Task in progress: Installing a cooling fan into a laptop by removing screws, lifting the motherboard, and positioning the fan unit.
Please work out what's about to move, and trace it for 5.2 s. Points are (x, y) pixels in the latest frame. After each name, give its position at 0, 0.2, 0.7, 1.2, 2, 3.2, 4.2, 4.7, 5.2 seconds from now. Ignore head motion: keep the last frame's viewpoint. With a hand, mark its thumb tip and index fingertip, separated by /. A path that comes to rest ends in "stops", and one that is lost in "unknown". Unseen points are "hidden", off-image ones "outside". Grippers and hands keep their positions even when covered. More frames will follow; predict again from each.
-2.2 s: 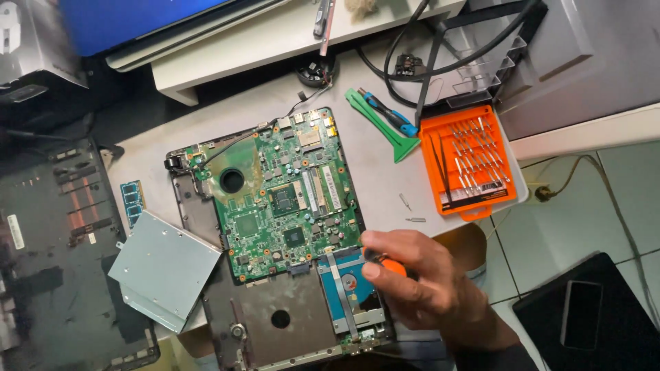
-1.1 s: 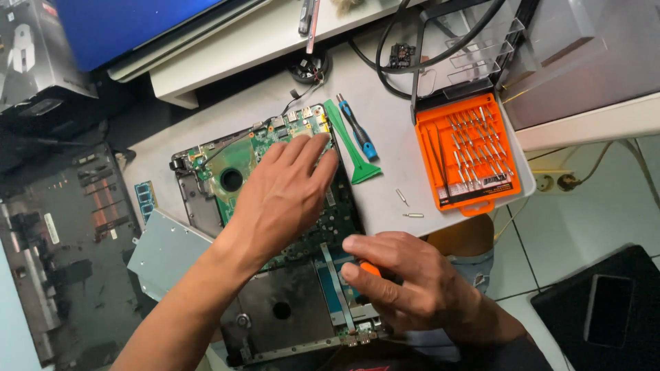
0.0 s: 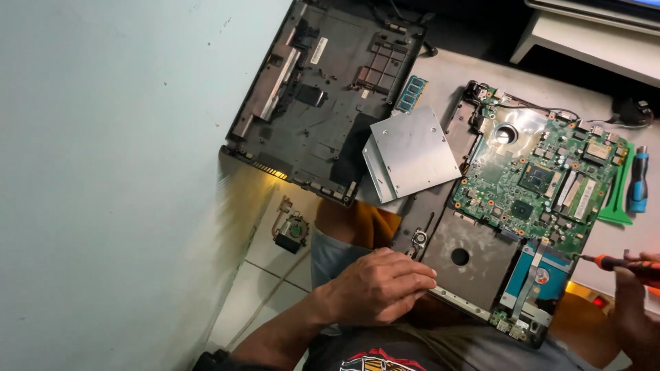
open laptop chassis with green motherboard: (502, 211) (493, 208) (508, 197) (531, 199) (532, 200) (531, 196) (512, 195) stops
orange and black screwdriver: (632, 268) (627, 261) (638, 267) (648, 274) (651, 266) (656, 306) (597, 280) (596, 281) (590, 282)
left hand: (420, 294)/(433, 283) (404, 290)/(416, 279) (391, 281)/(409, 268) (407, 284)/(424, 272) (409, 281)/(424, 270) (435, 258)/(452, 240) (467, 207)/(468, 168) (476, 195)/(484, 162) (478, 169)/(483, 147)

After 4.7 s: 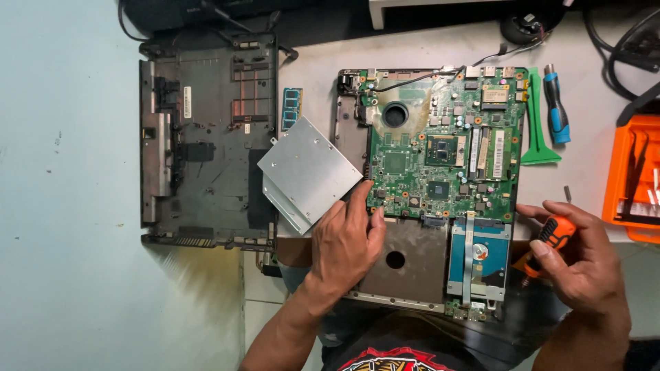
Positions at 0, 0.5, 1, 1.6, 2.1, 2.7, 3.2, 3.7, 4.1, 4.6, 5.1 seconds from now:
open laptop chassis with green motherboard: (425, 191) (422, 192) (420, 192) (422, 187) (423, 185) (427, 190) (432, 194) (419, 193) (422, 191) (418, 197) (408, 191)
silver optical drive: (308, 173) (308, 173) (308, 173) (308, 173) (308, 173) (308, 173) (311, 177) (302, 178) (307, 176) (304, 149) (275, 183)
orange and black screwdriver: (548, 242) (543, 244) (540, 242) (541, 240) outside outside outside (523, 278) (513, 278) (500, 299) (498, 297)
left hand: (377, 212)/(367, 181) (373, 183)/(365, 162) (369, 180)/(366, 164) (371, 180)/(367, 163) (375, 183)/(372, 163) (376, 186)/(376, 164) (339, 249)/(325, 223) (290, 262)/(274, 247) (312, 238)/(296, 219) (294, 200)/(289, 192) (267, 240)/(263, 234)
right hand: (535, 251)/(548, 206) (532, 252)/(543, 208) (528, 253)/(540, 208) (531, 250)/(545, 206) (646, 272)/outside (653, 232)/outside (633, 277)/outside (501, 280)/(507, 236) (504, 280)/(497, 236) (483, 315)/(474, 255) (482, 311)/(474, 255)

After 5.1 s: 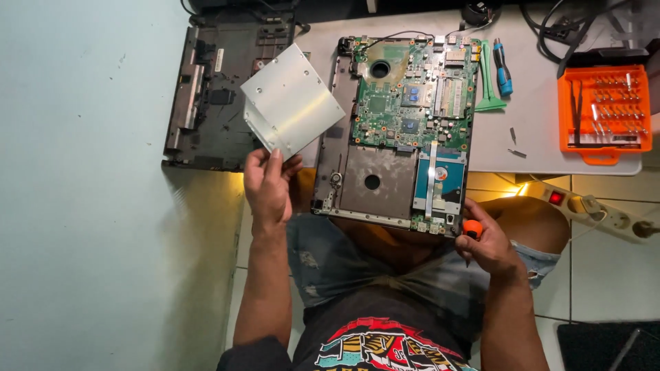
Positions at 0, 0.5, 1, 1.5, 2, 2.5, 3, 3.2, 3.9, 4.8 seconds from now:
silver optical drive: (292, 101) (383, 191) (376, 192) (367, 188) (383, 182) (389, 176) (390, 174) (390, 172) (386, 162) (386, 151)
orange and black screwdriver: (471, 230) (506, 240) (411, 117) (409, 119) (536, 156) (547, 157) (544, 156) (540, 153) (484, 122) (476, 115)
left hand: (276, 151)/(274, 151) (343, 221)/(343, 216) (348, 229)/(349, 223) (356, 233)/(334, 215) (385, 237)/(378, 148) (378, 231)/(387, 141) (374, 229)/(385, 142) (376, 228)/(385, 140) (386, 219)/(379, 136) (391, 212)/(381, 132)
right hand: (457, 241)/(452, 195) (477, 245)/(491, 203) (396, 137)/(415, 102) (394, 137)/(416, 104) (536, 160)/(568, 142) (548, 165)/(577, 143) (545, 164)/(575, 138) (540, 163)/(570, 137) (486, 123)/(510, 107) (479, 113)/(497, 103)

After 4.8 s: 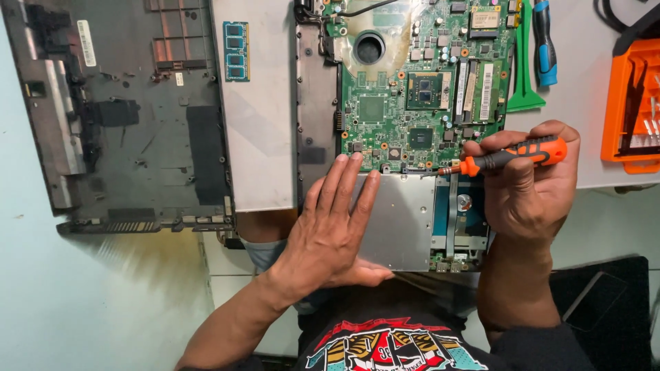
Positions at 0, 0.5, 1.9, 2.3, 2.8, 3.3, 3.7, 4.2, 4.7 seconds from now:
silver optical drive: (392, 222) (394, 228) (390, 241) (388, 240) (386, 242) (387, 241) (378, 249) stops
orange and black screwdriver: (511, 157) (510, 167) (467, 191) (451, 213) (422, 207) (418, 196) stops
left hand: (393, 270)/(375, 173) (391, 273)/(372, 177) (403, 266)/(386, 182) (401, 267)/(387, 182) (384, 257)/(387, 184) (402, 269)/(382, 181) (382, 289)/(359, 197) (374, 286)/(353, 199) (369, 292)/(342, 209)
right hand: (523, 166)/(540, 135) (505, 183)/(546, 142) (448, 209)/(492, 172) (416, 219)/(473, 186) (410, 217)/(413, 182) (411, 203)/(414, 177) (408, 210)/(410, 186) (408, 208)/(413, 183) (410, 207)/(420, 177)

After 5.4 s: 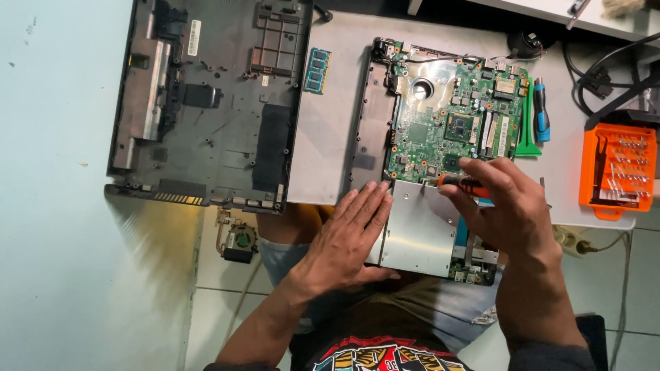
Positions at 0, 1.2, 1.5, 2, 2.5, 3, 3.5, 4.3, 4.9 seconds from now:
open laptop chassis with green motherboard: (436, 160) (438, 158) (438, 155) (436, 159) (422, 157) (395, 241) (367, 271) (425, 337) (429, 189)
silver optical drive: (415, 229) (421, 254) stops
orange and black screwdriver: (461, 184) (459, 182) (453, 184) (486, 188) (499, 277) (493, 360) outside outside (538, 311)
left hand: (398, 273)/(389, 194) (390, 267)/(355, 206) (385, 263)/(362, 212) (388, 274)/(354, 213) (334, 215)/(352, 218) (313, 313)/(326, 301) (266, 312)/(288, 298) outside (351, 256)/(358, 236)
right hand: (446, 191)/(466, 164) (447, 195)/(464, 159) (449, 200)/(450, 170) (478, 203)/(508, 174) (481, 273)/(479, 246) outside/(461, 328) outside outside (518, 326)/(506, 279)

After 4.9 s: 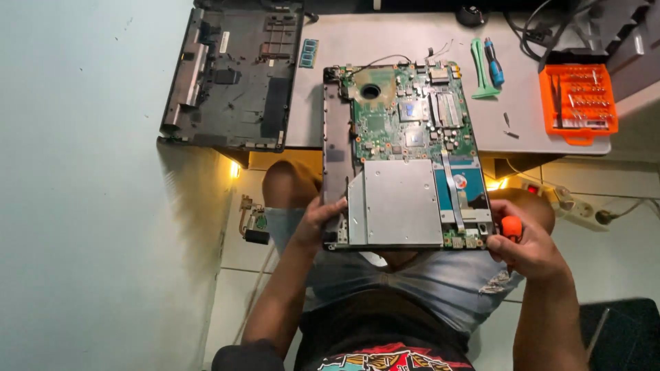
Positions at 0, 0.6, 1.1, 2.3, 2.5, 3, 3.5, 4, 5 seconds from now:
open laptop chassis with green motherboard: (404, 153) (391, 140) (395, 129) (392, 130) (396, 136) (401, 147) (441, 210) (447, 214) (344, 175)
orange and black screwdriver: (510, 229) (484, 209) (489, 217) (499, 213) (508, 215) (498, 232) (552, 286) (510, 268) (432, 235)
left hand: (340, 206)/(347, 195) (332, 211)/(335, 196) (353, 223)/(343, 188) (351, 236)/(348, 200) (332, 198)/(348, 186) (340, 164)/(352, 174) (340, 173)/(366, 178) (344, 254)/(355, 226) (332, 267)/(319, 254)
right hand: (494, 243)/(480, 211) (469, 223)/(460, 198) (469, 241)/(464, 185) (481, 216)/(478, 180) (491, 217)/(485, 183) (498, 219)/(497, 204) (563, 273)/(544, 255) (599, 225)/(586, 237) (429, 232)/(418, 228)

